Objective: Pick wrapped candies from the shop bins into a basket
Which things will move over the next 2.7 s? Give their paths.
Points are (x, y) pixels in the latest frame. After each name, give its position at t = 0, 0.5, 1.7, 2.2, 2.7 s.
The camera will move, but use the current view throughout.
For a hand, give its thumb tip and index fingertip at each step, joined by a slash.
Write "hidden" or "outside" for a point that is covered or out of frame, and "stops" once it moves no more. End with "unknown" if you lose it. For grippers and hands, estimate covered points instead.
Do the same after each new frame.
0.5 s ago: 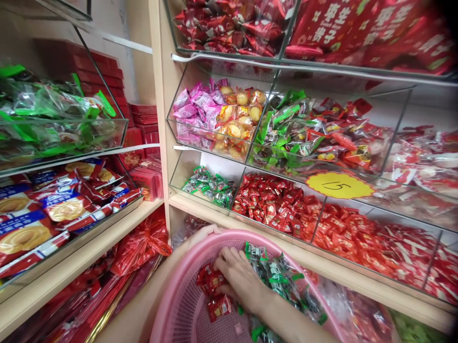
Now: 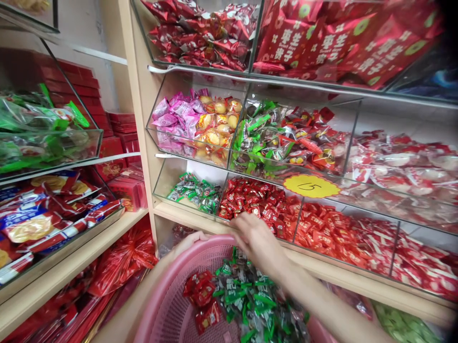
right hand: (234, 233)/(231, 230) (228, 212)/(230, 205) (239, 215)/(240, 209) (234, 217)/(232, 207) (229, 205)/(233, 199)

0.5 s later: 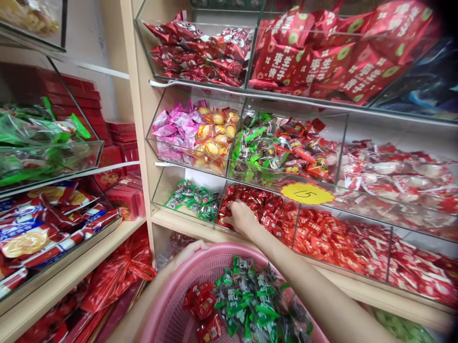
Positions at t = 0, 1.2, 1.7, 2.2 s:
right hand: (227, 220)/(229, 213) (238, 222)/(239, 217) (233, 224)/(231, 214) (228, 212)/(232, 206)

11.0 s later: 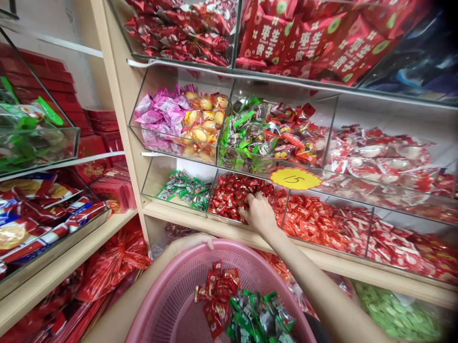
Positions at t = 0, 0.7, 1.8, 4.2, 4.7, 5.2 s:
third handful of red candies: (245, 204) (226, 268) (215, 273) hidden hidden hidden
small pinch of red candies: hidden hidden hidden (229, 217) (225, 265) hidden
right hand: (243, 208)/(247, 204) (229, 274)/(224, 265) (219, 263)/(213, 264) (231, 216)/(229, 209) (226, 268)/(220, 263) (229, 267)/(223, 268)

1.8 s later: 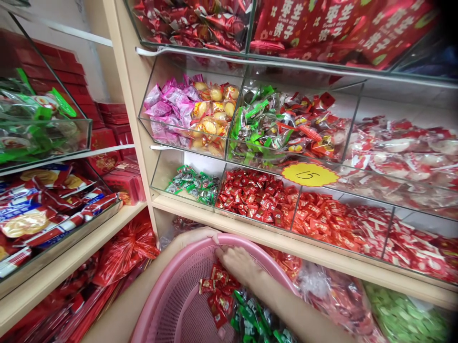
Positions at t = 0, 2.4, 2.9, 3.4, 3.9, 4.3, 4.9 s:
pink plastic basket: (220, 300) (223, 297) (221, 301) (221, 302) (222, 305) (222, 294) (222, 281)
small pinch of red candies: hidden (237, 212) (232, 259) hidden hidden hidden hidden
right hand: (226, 257)/(219, 257) (240, 210)/(237, 204) (232, 262)/(227, 256) (236, 261)/(230, 261) (234, 272)/(239, 275) (238, 275)/(239, 276) (271, 212)/(253, 212)

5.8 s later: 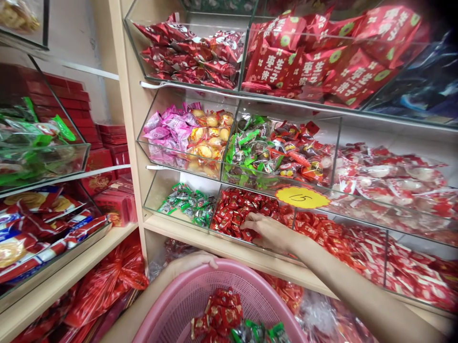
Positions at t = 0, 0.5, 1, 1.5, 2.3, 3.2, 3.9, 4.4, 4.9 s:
pink plastic basket: (218, 315) (218, 315) (218, 315) (217, 315) (219, 318) outside outside outside outside
fourth handful of red candies: (247, 230) (245, 228) (247, 215) (244, 207) (250, 205) (209, 306) (213, 296) hidden hidden
right hand: (258, 239)/(242, 233) (253, 236)/(242, 229) (245, 221)/(244, 213) (249, 213)/(241, 211) (250, 210)/(246, 201) (212, 307)/(203, 308) (220, 295)/(211, 295) (223, 296)/(216, 294) (227, 304)/(221, 293)

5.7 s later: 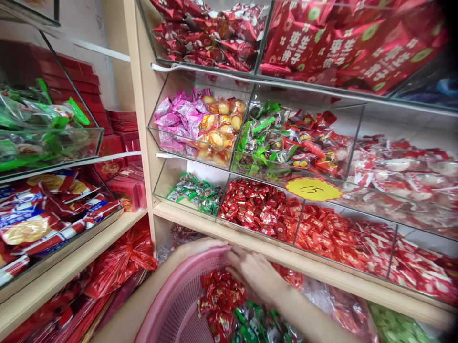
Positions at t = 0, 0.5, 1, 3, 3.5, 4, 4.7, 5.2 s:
pink plastic basket: (222, 309) (223, 296) (223, 297) hidden hidden (226, 320) (224, 329) (223, 331)
fifth handful of red candies: hidden hidden (261, 212) (251, 201) (242, 200) (245, 200) (213, 293) (211, 300)
right hand: (231, 263)/(227, 256) (259, 207)/(261, 204) (262, 210)/(259, 205) (247, 207)/(251, 200) (236, 206)/(243, 200) (238, 207)/(243, 197) (223, 312)/(211, 299) (215, 320)/(208, 300)

